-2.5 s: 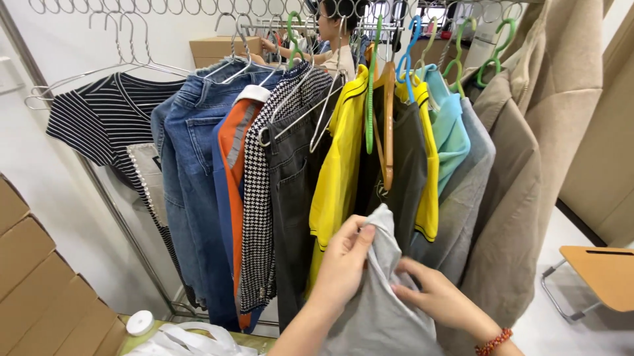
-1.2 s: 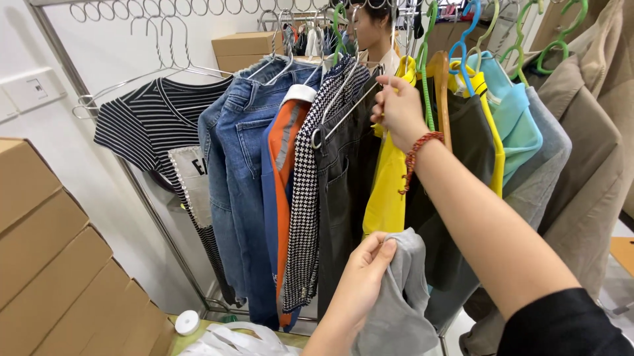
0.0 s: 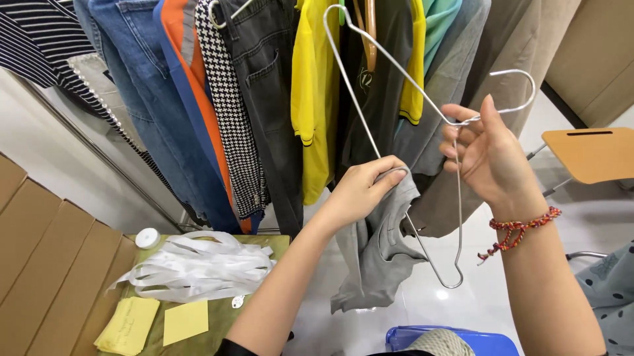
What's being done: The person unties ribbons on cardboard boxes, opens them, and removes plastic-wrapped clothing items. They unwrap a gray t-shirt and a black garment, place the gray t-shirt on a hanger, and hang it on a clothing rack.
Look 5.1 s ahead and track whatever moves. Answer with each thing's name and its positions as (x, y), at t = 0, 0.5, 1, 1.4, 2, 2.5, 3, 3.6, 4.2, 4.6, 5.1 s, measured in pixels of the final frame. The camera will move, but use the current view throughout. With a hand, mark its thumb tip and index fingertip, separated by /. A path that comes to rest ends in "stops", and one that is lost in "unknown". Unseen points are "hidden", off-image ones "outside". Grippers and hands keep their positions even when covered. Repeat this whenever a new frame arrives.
gray t-shirt: (376, 252) (393, 223) (390, 209) (404, 203) (444, 216) (412, 218) (397, 237) (372, 200) (298, 83) (323, 105) (304, 111)
white wire hanger: (416, 148) (552, 134) (462, 151) (472, 144) (443, 155) (388, 150) (365, 157) (353, 60) outside outside hidden
left hand: (402, 174)/(402, 183) (439, 155)/(446, 153) (357, 137)/(363, 132) (345, 140)/(352, 141) (371, 170)/(373, 168) (319, 147)/(324, 142) (311, 152)/(317, 149) (314, 48)/(339, 49) (246, 94)/(260, 83) (271, 125)/(282, 116) (329, 160)/(337, 155)
right hand: (489, 96)/(445, 112) (545, 100)/(544, 135) (475, 131)/(460, 153) (496, 122)/(482, 160) (443, 147)/(444, 163) (522, 225)/(539, 232) (458, 246)/(431, 234) (407, 168)/(383, 138) outside (292, 11)/(306, 6) (333, 193)/(332, 196)

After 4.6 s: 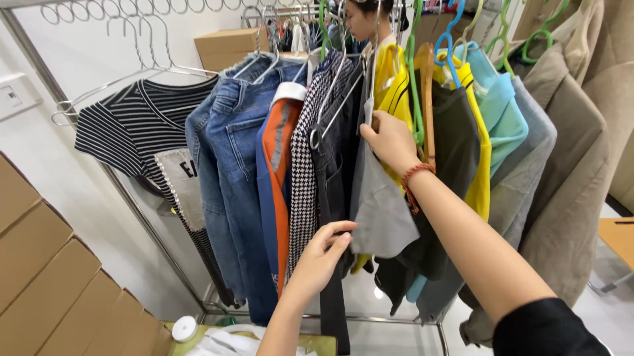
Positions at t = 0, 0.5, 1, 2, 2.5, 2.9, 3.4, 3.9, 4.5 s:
left hand: (348, 236)/(355, 226) (397, 269)/(404, 262) outside unknown
right hand: (361, 128)/(371, 123) (383, 291)/(380, 292) (308, 355)/(297, 350) outside outside outside outside unknown

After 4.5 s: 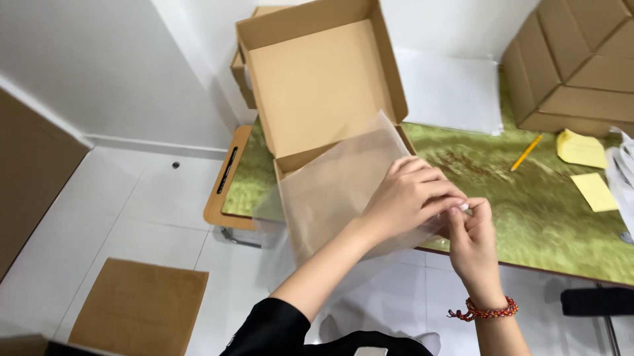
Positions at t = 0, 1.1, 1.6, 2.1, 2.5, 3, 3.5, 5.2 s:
clear plastic zip bag: (347, 198) (513, 250) (555, 273) (546, 281) (560, 284) (598, 272) (607, 256) hidden
left hand: (458, 202)/(459, 198) outside outside outside outside outside (559, 171)/(535, 175) (426, 170)/(420, 160)
right hand: (452, 209)/(456, 209) outside/(629, 205) outside outside outside outside outside unknown

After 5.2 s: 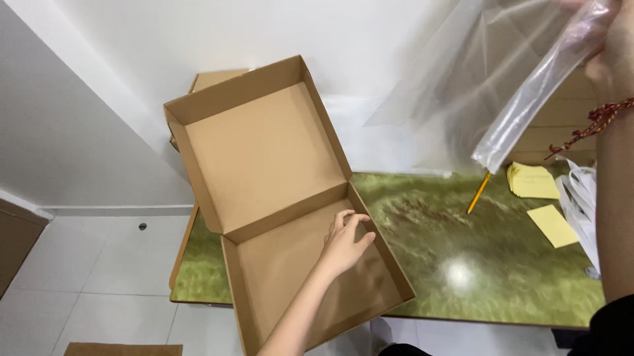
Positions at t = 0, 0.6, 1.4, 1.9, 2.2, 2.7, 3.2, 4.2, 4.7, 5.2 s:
clear plastic zip bag: hidden (411, 108) (381, 144) (380, 128) (379, 127) (377, 132) stops
plain cardboard mailer box: (285, 206) (287, 204) (283, 208) (283, 208) (283, 208) (283, 208) (289, 211) (298, 259) (287, 290) (290, 274)
left hand: (372, 236)/(368, 222) (406, 191)/(399, 184) (398, 178)/(388, 168) (381, 195)/(375, 175) (378, 204)/(375, 178) (393, 191)/(389, 177) (236, 326)/(221, 324) outside/(211, 348) outside/(204, 353) outside/(221, 344)

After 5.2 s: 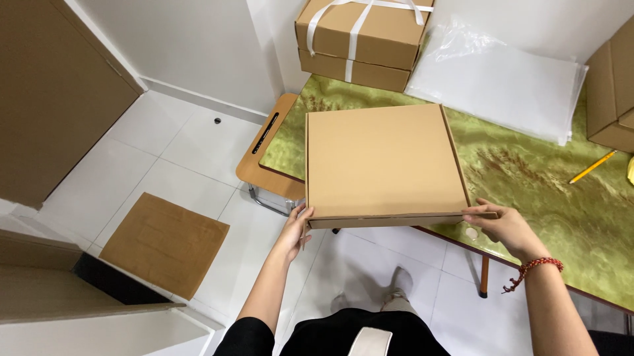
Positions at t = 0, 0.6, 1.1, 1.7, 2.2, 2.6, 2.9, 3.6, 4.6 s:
plain cardboard mailer box: (384, 166) (418, 124) (430, 62) (429, 44) (423, 40) (425, 44) (416, 48) (424, 94) outside
left hand: (311, 207)/(307, 203) (315, 111)/(325, 110) (327, 32)/(327, 31) outside/(332, 34) outside/(324, 13) outside/(325, 11) (330, 26)/(328, 26) (351, 69)/(342, 68) outside
right hand: (466, 220)/(462, 214) (518, 129)/(522, 119) (532, 34)/(518, 35) outside/(511, 10) outside/(512, 12) outside/(503, 0) (507, 26)/(501, 14) (521, 90)/(537, 78) outside

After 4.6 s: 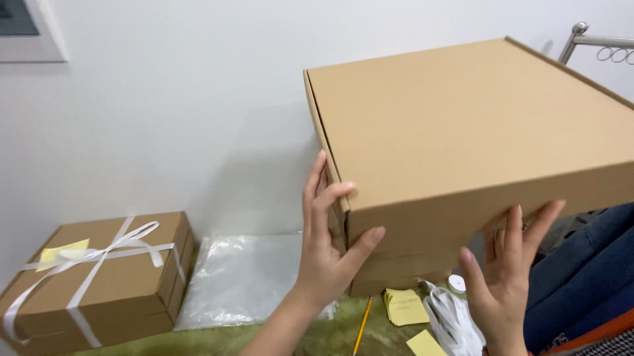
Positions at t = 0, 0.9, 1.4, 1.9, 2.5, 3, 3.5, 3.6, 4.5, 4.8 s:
plain cardboard mailer box: (461, 143) (408, 87) (366, 81) hidden hidden hidden hidden hidden hidden hidden
cardboard box with long white ribbon bow: (99, 267) (99, 267) (99, 267) (99, 267) (86, 261) (72, 264) outside outside outside outside
yellow sticky note: (62, 254) (62, 254) (62, 254) (62, 254) (62, 254) (62, 254) (62, 254) (62, 254) outside outside
left hand: (374, 230)/(350, 190) (308, 261)/(317, 245) (197, 352)/(210, 337) outside outside outside outside outside outside outside
right hand: (460, 253)/(513, 207) (405, 126)/(426, 95) (379, 96)/(390, 61) (278, 176)/(278, 142) (150, 276)/(160, 297) (127, 281)/(144, 284) (266, 350)/(268, 347) outside outside outside

